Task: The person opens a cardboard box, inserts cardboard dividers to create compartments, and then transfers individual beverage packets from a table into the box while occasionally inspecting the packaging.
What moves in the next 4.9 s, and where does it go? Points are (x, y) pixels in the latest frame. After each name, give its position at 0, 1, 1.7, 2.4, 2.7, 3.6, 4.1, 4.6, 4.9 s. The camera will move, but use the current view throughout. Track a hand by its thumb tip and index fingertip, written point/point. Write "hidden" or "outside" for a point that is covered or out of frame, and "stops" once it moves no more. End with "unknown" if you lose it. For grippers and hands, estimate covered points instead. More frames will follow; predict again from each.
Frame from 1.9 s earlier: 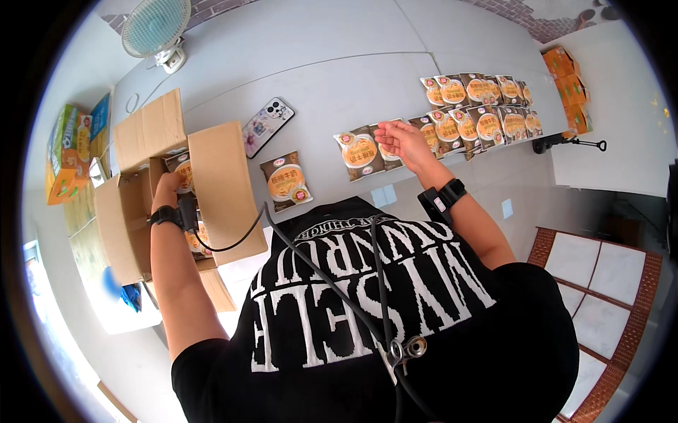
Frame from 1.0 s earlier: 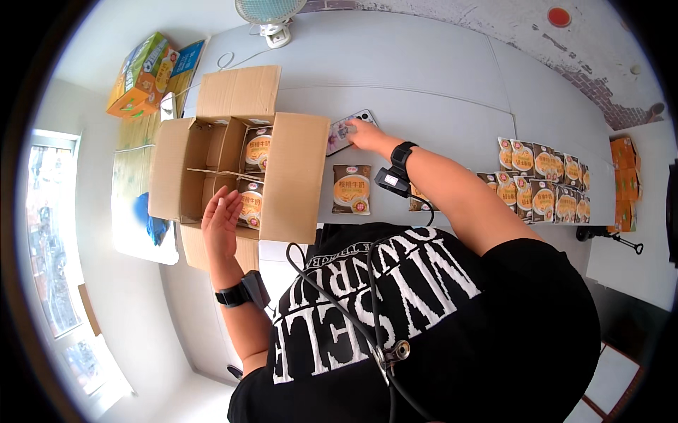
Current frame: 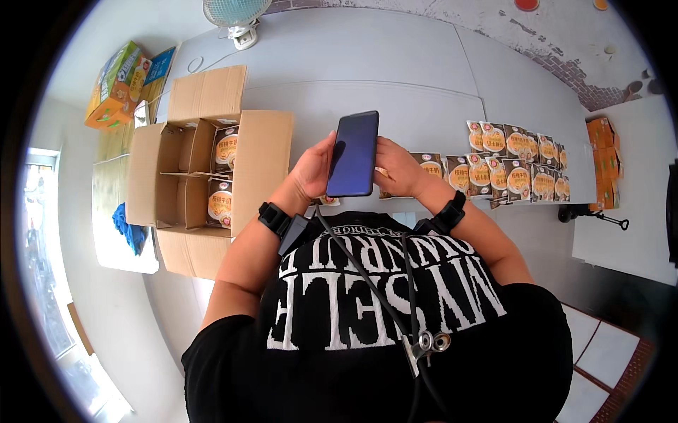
smartphone in patterned case: (354, 154) (333, 148) (338, 149) (338, 149) (339, 152) stops
left hand: (331, 133)/(359, 141) (302, 126)/(335, 123) unknown
right hand: (370, 171)/(360, 161) (348, 178)/(350, 146) (357, 181)/(352, 147) (356, 183)/(354, 144) (361, 169)/(359, 130) (369, 164)/(358, 129) stops

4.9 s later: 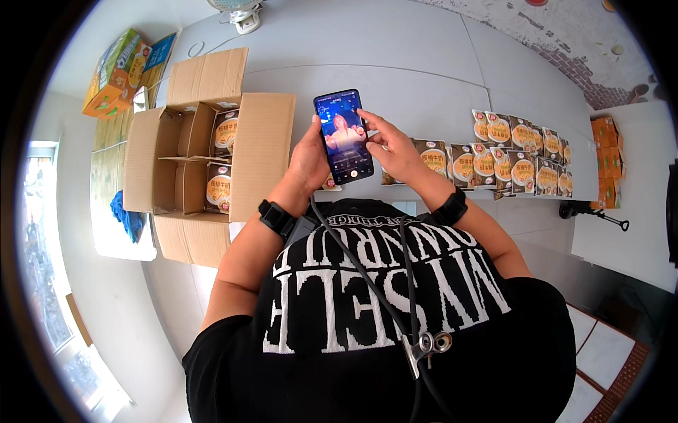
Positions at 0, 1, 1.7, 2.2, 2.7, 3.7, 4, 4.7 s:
smartphone in patterned case: (343, 136) (340, 134) (345, 130) (374, 109) (503, 95) (520, 111) stops
brown walnut milk packet: (331, 184) (331, 184) (331, 184) (331, 184) (331, 184) (331, 184) (322, 166) (337, 171)
right hand: (372, 147)/(361, 113) (365, 152)/(362, 121) (365, 150)/(364, 127) (381, 132)/(374, 137) (485, 102)/(487, 106) (509, 105)/(519, 102) (452, 106)/(446, 104) (356, 161)/(350, 159)

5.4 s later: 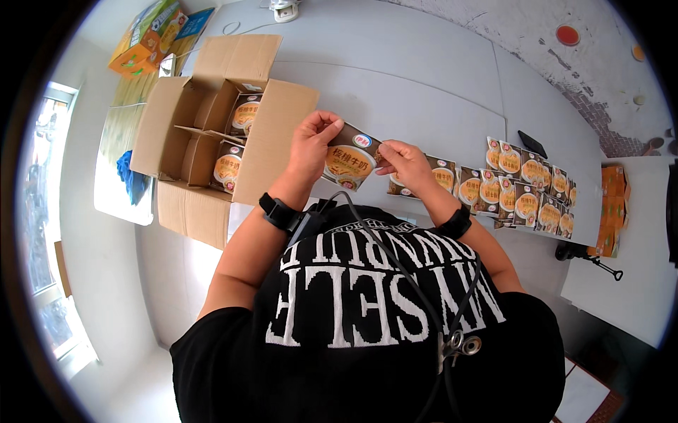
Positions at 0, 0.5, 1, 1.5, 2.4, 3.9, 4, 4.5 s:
brown walnut milk packet: (351, 159) (354, 148) (195, 133) (184, 153) (205, 153) (188, 159) stops
brown walnut milk packet: (400, 182) (400, 182) (400, 182) (400, 182) (400, 182) (390, 143) (383, 133) (349, 132)
left hand: (337, 121)/(338, 121) (354, 158)/(352, 144) (197, 139)/(191, 126) (180, 157)/(172, 146) (202, 163)/(191, 156) (319, 138)/(338, 148) (335, 134)/(359, 156) (348, 149)/(348, 115)
right hand: (383, 147)/(372, 152) (391, 132)/(383, 140) (396, 129)/(383, 130) (398, 127)/(388, 129) (401, 140)/(391, 141) (409, 137)/(409, 138) (405, 126)/(404, 127) (382, 157)/(382, 138)

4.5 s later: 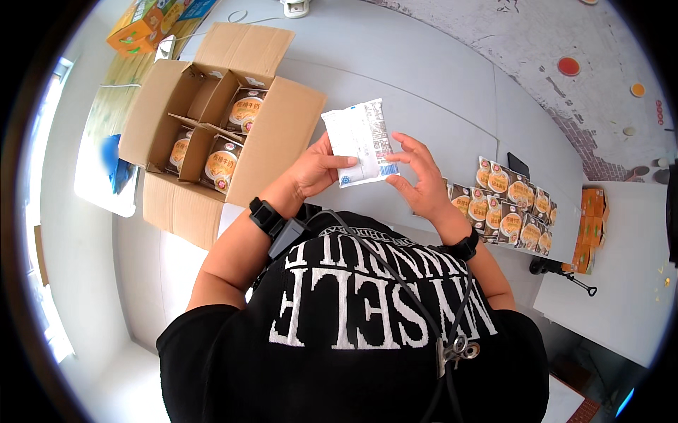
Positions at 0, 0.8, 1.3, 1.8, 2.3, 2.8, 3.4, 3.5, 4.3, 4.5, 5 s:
brown walnut milk packet: (360, 143) (369, 156) (382, 143) (347, 153) (347, 153) (348, 151) (357, 187) (360, 185) (348, 165) (304, 126) (178, 85)
left hand: (357, 160)/(358, 125) (357, 171)/(365, 144) (335, 149)/(343, 151) (317, 115)/(323, 122) (319, 113)/(324, 120) (317, 112)/(322, 120) (336, 155)/(355, 166) (335, 159)/(352, 162) (349, 177)/(353, 157) (306, 138)/(307, 121) (185, 85)/(172, 79)
right hand: (391, 172)/(394, 153) (384, 156)/(381, 147) (395, 158)/(396, 141) (375, 176)/(363, 176) (373, 177)/(362, 178) (375, 174)/(365, 167) (385, 180)/(372, 167) (385, 171)/(373, 149) (387, 151)/(374, 156) (400, 139)/(384, 138) (413, 152)/(400, 151)

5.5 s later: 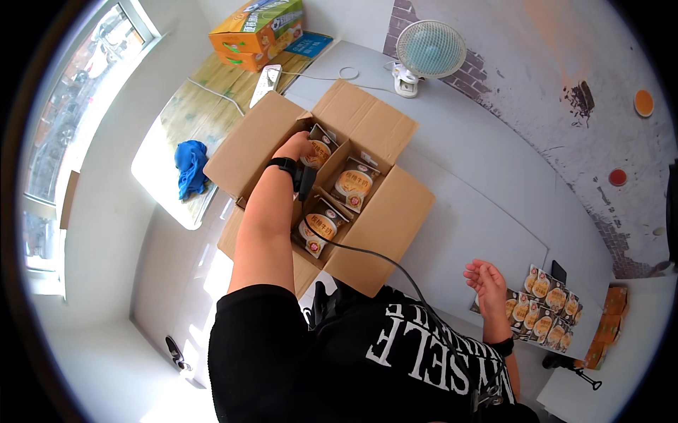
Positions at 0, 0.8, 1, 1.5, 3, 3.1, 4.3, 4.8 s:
brown walnut milk packet: (479, 302) (479, 302) (479, 302) (479, 302) (479, 302) (479, 302) (487, 289) (507, 308)
left hand: (316, 155)/(309, 140) (299, 114)/(301, 109) (297, 115)/(301, 110) (300, 120)/(301, 116) (341, 142)/(342, 137) (350, 150)/(350, 145) (445, 281)/(446, 274) (511, 300)/(512, 299)

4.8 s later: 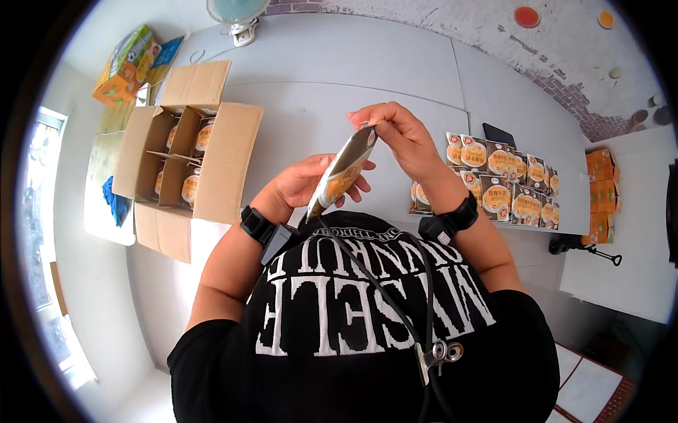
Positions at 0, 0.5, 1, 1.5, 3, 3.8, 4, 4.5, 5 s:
brown walnut milk packet: (343, 171) (341, 144) (354, 151) (375, 179) (293, 122) (305, 148) (233, 137) (143, 169) (167, 174)
left hand: (337, 158)/(370, 163) (326, 161)/(323, 138) (340, 170)/(335, 143) (373, 183)/(370, 167) (252, 126)/(268, 125) (270, 141)/(305, 136) (215, 152)/(237, 122) (143, 178)/(138, 166) (160, 183)/(159, 168)
right hand: (381, 123)/(370, 125) (375, 137)/(355, 130) (366, 177)/(371, 137) (391, 197)/(388, 167) (327, 130)/(313, 134) (327, 117)/(313, 107) (341, 114)/(332, 104) (365, 119)/(353, 118) (360, 125)/(349, 124)

